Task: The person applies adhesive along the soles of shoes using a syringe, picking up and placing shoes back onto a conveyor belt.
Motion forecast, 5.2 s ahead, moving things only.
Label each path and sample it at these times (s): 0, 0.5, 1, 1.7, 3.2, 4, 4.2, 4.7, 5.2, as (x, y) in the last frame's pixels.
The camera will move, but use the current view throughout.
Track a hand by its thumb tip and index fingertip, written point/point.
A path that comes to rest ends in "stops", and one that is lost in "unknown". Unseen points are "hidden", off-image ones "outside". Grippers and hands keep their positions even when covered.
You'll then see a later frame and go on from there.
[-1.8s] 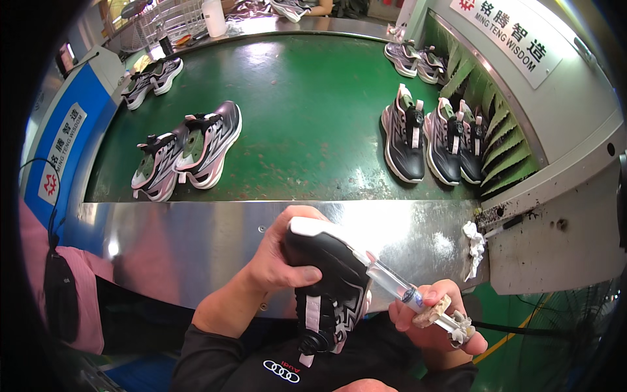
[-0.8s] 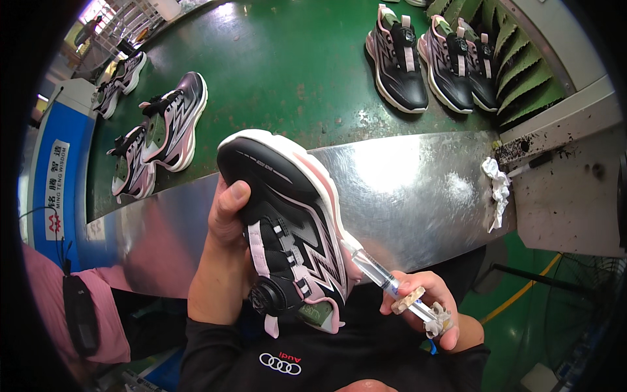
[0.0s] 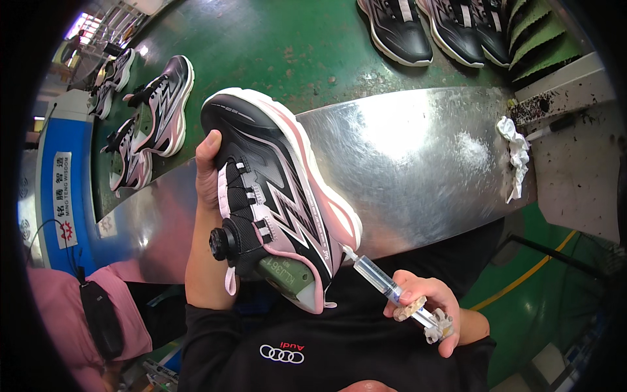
clear adhesive syringe: (390, 289) (386, 285) (367, 276) (354, 286) (426, 360) (427, 339) (421, 334) (412, 324) (409, 320)
black and pink sneaker: (277, 199) (271, 208) (250, 219) (263, 241) (314, 246) (343, 230) (338, 224) (329, 217) (323, 212)
left hand: (209, 130)/(249, 113) (197, 143)/(231, 130) (176, 212)/(190, 194) (205, 277)/(207, 248) (340, 303)/(371, 274) (382, 271)/(399, 214) (380, 266)/(403, 235) (379, 262)/(406, 240) (378, 258)/(404, 237)
right hand: (447, 360)/(399, 298) (428, 353)/(391, 291) (391, 349)/(369, 283) (371, 357)/(356, 296) outside/(420, 388) outside/(413, 363) (379, 387)/(404, 358) (376, 362)/(390, 346) (375, 358)/(391, 341)

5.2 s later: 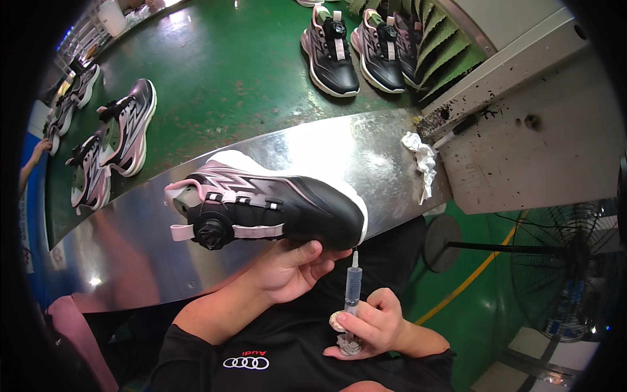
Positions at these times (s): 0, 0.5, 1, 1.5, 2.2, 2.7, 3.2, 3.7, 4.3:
clear adhesive syringe: (352, 302) (384, 245) (380, 225) (398, 206) (391, 214) (401, 219) (387, 211) (331, 225) (305, 230)
black and pink sneaker: (268, 204) (229, 240) (310, 62) stops
black and pink sneaker: (129, 127) (129, 127) (129, 127) (134, 126) (165, 196) (210, 187) (236, 200) (235, 225) (234, 231)
left hand: (313, 245)/(332, 229) (225, 314)/(239, 268) (261, 135)/(264, 128) (129, 167)/(117, 152) (160, 252)/(134, 214) (186, 126)/(194, 138) (200, 168)/(202, 125) (227, 226)/(212, 164) (232, 237)/(214, 172)
right hand: (331, 345)/(340, 319) (353, 301)/(380, 251) (359, 276)/(375, 227) (398, 245)/(397, 214) (385, 259)/(386, 217) (405, 269)/(401, 216) (458, 283)/(396, 203) (477, 270)/(347, 222) (454, 285)/(322, 219)

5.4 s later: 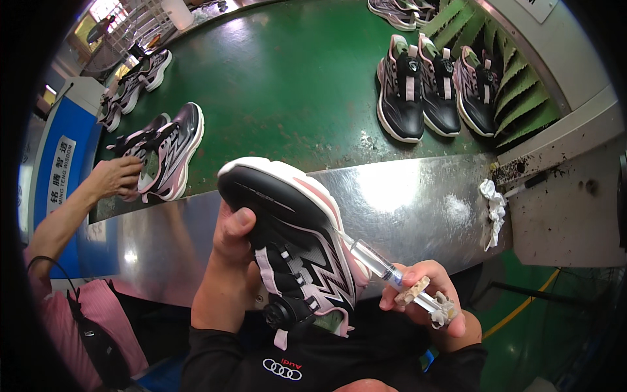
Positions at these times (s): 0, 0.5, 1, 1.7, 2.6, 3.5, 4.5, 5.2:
clear adhesive syringe: (396, 278) (391, 298) (394, 309) (389, 313) (375, 306) (360, 303) (355, 317) (372, 360)
black and pink sneaker: (294, 243) (299, 237) (299, 239) (296, 238) (267, 249) (260, 259) (281, 277) (307, 287)
left hand: (251, 215)/(285, 175) (231, 186)/(269, 162) (229, 168)/(263, 154) (230, 162)/(262, 154) (190, 205)/(220, 206) (183, 279)/(193, 257) (225, 332)/(231, 296) (275, 358)/(299, 318)
right hand: (464, 338)/(403, 278) (451, 353)/(396, 300) (448, 361)/(399, 311) (431, 369)/(394, 321) (397, 364)/(378, 311) (373, 365)/(362, 308) (366, 378)/(357, 325) outside/(370, 368)

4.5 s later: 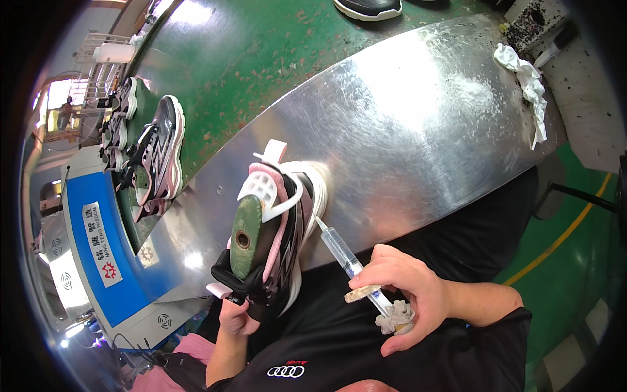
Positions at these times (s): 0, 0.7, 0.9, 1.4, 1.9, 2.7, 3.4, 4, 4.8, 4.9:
clear adhesive syringe: (355, 269) (374, 330) (395, 349) (452, 363) (459, 343) (432, 309) (462, 133) (467, 128) (458, 126) (463, 132)
black and pink sneaker: (269, 235) (273, 244) (280, 248) (312, 237) (324, 225) (304, 193) (294, 175) outside stops
black and pink sneaker: (161, 152) (161, 152) (161, 152) (161, 152) (161, 152) (161, 152) (161, 152) (161, 152) (214, 161) (237, 178)
left hand: (245, 304)/(250, 264) (292, 324)/(314, 273) (306, 322)/(334, 275) (368, 288)/(391, 252) (389, 264)/(400, 224) (379, 243)/(408, 209) (299, 254)/(310, 191) (194, 166)/(189, 167) (217, 214)/(175, 181) (258, 243)/(204, 205)
right hand: (380, 348)/(352, 284) outside/(371, 342) outside/(391, 363) outside/(440, 391) outside/(439, 370) (404, 356)/(414, 337) (432, 192)/(459, 129) (433, 188)/(462, 130) (427, 189)/(457, 127) (431, 194)/(459, 131)

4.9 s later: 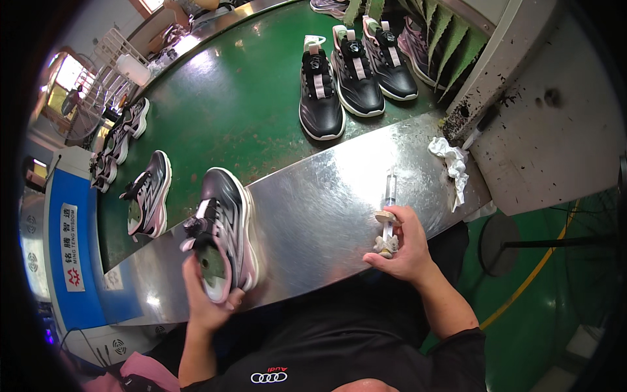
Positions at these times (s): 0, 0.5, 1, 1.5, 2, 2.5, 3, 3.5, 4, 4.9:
clear adhesive syringe: (389, 212) (417, 223) (367, 251) (256, 281) (259, 274) (272, 268) (298, 269) (306, 278) (317, 296) (334, 310)
black and pink sneaker: (221, 233) (244, 238) (218, 262) (204, 279) (201, 281) (200, 269) (213, 259) (220, 252) (230, 252) (237, 256)
left hand: (227, 288)/(188, 249) (213, 185)/(216, 190) (205, 237)/(199, 196) (225, 270)/(206, 222) (228, 276)/(207, 228) (213, 262)/(202, 214) (198, 239)/(198, 202) (188, 223)/(203, 192) (186, 212)/(205, 188) (183, 205)/(208, 193)
right hand: (364, 258)/(386, 212) (405, 256)/(419, 208) (426, 335)/(379, 240) (357, 363)/(253, 276) (371, 353)/(258, 277) (374, 354)/(272, 270) (383, 340)/(303, 268) (373, 339)/(311, 278) (379, 360)/(319, 300) (382, 365)/(336, 313)

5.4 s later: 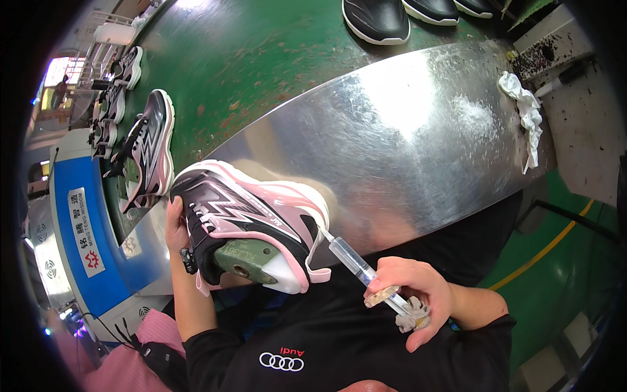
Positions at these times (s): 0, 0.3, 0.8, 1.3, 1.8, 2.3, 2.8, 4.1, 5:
clear adhesive syringe: (369, 278) (358, 276) (342, 275) (342, 284) (339, 302) (366, 347) (417, 375) (404, 335) (414, 337)
black and pink sneaker: (249, 225) (244, 229) (248, 236) (258, 245) (271, 244) (276, 245) (295, 236) (292, 218) (289, 214)
left hand: (175, 196)/(195, 177) (176, 220)/(191, 205) (190, 260)/(197, 249) (215, 295)/(223, 265) (258, 322)/(264, 270) (286, 323)/(311, 278) (342, 301)/(366, 257) (350, 271)/(382, 241) (354, 268)/(384, 244)
right hand: (402, 351)/(370, 285) (386, 349)/(358, 288) (367, 348)/(341, 288) (364, 355)/(338, 297) (362, 373)/(333, 315) outside/(362, 367) outside (378, 367)/(380, 353) (385, 364)/(396, 358)

